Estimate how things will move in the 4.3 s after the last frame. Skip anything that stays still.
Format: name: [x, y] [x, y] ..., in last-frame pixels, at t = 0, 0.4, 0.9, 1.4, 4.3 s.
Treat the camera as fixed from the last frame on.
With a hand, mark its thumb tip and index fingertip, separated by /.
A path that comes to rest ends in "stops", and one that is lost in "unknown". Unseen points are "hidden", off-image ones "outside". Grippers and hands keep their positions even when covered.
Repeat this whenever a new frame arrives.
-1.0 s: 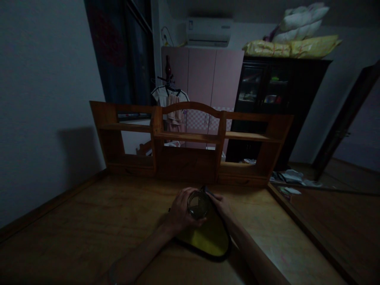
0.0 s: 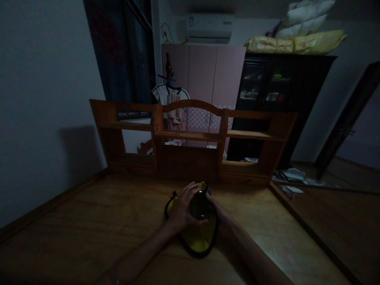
clear glass cup: [199, 205] [195, 200] [193, 198] [198, 200] [200, 204]
left hand: [207, 222]/[202, 190] [203, 207]/[196, 187] [200, 203]/[196, 188] [203, 213]/[197, 188] [207, 217]/[204, 190]

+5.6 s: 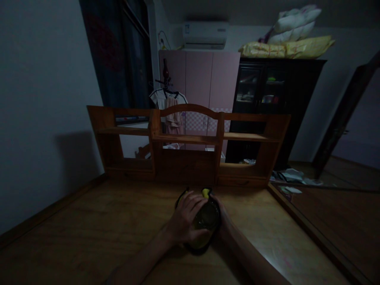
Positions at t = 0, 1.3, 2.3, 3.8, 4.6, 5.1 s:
clear glass cup: [205, 217] [193, 200] [191, 199] [199, 207] [191, 203] [191, 204]
yellow and grey cleaning cloth: [199, 235] [197, 224] [195, 226] [196, 232] stops
left hand: [208, 232]/[209, 201] [200, 205]/[192, 189] [193, 198]/[194, 190] [206, 216]/[202, 210] [195, 202]/[197, 196] [192, 199]/[195, 196]
right hand: [211, 195]/[206, 197] [207, 196]/[206, 187] [204, 201]/[203, 188] [214, 194]/[201, 200] [200, 205]/[195, 193] [201, 206]/[195, 193]

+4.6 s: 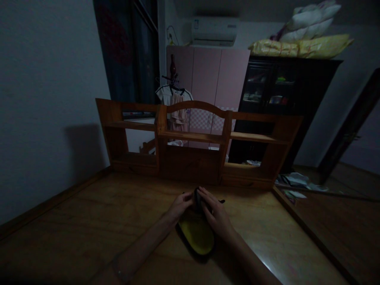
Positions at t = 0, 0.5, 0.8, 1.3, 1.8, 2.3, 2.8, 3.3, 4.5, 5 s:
clear glass cup: [194, 200] [194, 202] [194, 201] [195, 200] [193, 203] [194, 202] [193, 201] [194, 200] [187, 199] [186, 198]
yellow and grey cleaning cloth: [198, 226] [198, 228] [197, 228] [196, 226] [198, 228] [197, 230] [196, 230] [198, 230] [194, 213] [193, 207]
left hand: [199, 200]/[200, 194] [196, 197]/[198, 195] [195, 196]/[197, 194] [194, 194]/[197, 193] [195, 196]/[196, 194] [195, 197]/[197, 195] [194, 195]/[196, 194] [192, 193]/[195, 193] unknown
right hand: [203, 204]/[198, 191] [204, 205]/[199, 191] [203, 201]/[199, 189] [206, 200]/[202, 190] [202, 204]/[195, 192] [201, 205]/[197, 191] [203, 203]/[199, 192] [206, 201]/[198, 196] [192, 228]/[190, 203] [190, 226]/[186, 208]

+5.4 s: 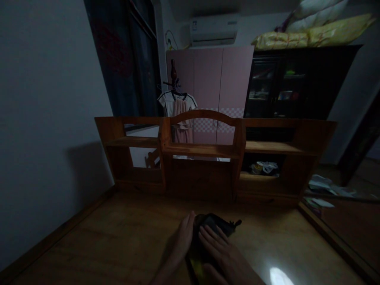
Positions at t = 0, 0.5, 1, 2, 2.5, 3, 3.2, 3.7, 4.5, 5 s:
clear glass cup: [199, 223] [199, 225] [200, 226] [200, 228] [200, 228] [202, 228] [202, 228] [206, 232] stops
yellow and grey cleaning cloth: [205, 241] [207, 247] [208, 258] [210, 267] [209, 267] [211, 270] [211, 269] [212, 271] [210, 262] [211, 271]
left hand: [196, 213]/[199, 219] [196, 212]/[199, 221] [196, 212]/[201, 214] [198, 214]/[202, 213] [198, 214]/[202, 215] [197, 214]/[201, 214] [197, 214]/[202, 216] [208, 220]/[211, 214] stops
right hand: [208, 268]/[201, 236] [209, 265]/[198, 242] [209, 265]/[200, 242] [212, 256]/[204, 234] [212, 256]/[206, 231] [211, 264]/[201, 249] [216, 254]/[206, 240] [217, 245]/[213, 219] [223, 235]/[216, 223] [221, 240]/[214, 219]

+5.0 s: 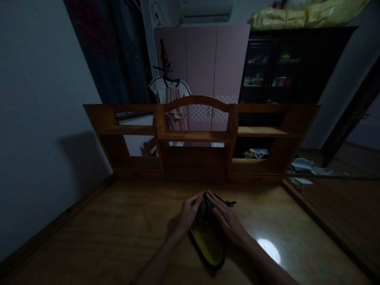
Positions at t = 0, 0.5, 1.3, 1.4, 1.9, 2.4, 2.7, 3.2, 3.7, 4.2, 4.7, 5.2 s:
clear glass cup: [203, 207] [200, 204] [200, 203] [200, 203] [198, 202] [197, 202] [196, 202] [198, 202] [200, 203] stops
left hand: [202, 196]/[206, 192] [196, 194]/[200, 194] [195, 192]/[199, 196] [195, 193]/[199, 196] [195, 193]/[199, 195] [192, 192]/[196, 195] [193, 192]/[195, 196] [194, 193]/[195, 195] [200, 196]/[201, 195] [201, 196]/[202, 194] [204, 198]/[205, 196] [203, 197]/[204, 196]
right hand: [215, 210]/[209, 195] [209, 216]/[207, 197] [211, 213]/[207, 198] [211, 213]/[207, 198] [209, 220]/[203, 205] [209, 225]/[200, 211] [210, 225]/[200, 215] [211, 224]/[201, 218] [213, 221]/[206, 220] [217, 216]/[210, 213] [218, 212]/[211, 196] [214, 212]/[210, 199]

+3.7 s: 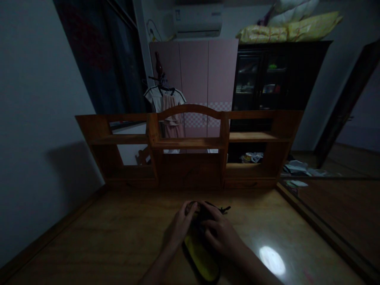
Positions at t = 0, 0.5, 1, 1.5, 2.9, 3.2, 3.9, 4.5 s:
left hand: [195, 204]/[196, 203] [196, 205]/[197, 202] [199, 207]/[200, 204] [198, 206]/[199, 204] [202, 212]/[200, 203] [202, 212]/[200, 204] [204, 213]/[202, 204] [201, 211]/[202, 205]
right hand: [209, 231]/[201, 230] [213, 226]/[205, 223] [213, 221]/[206, 204] [209, 221]/[205, 207] [210, 221]/[205, 212] [211, 220]/[205, 214] [212, 217]/[208, 214] [212, 218]/[207, 208]

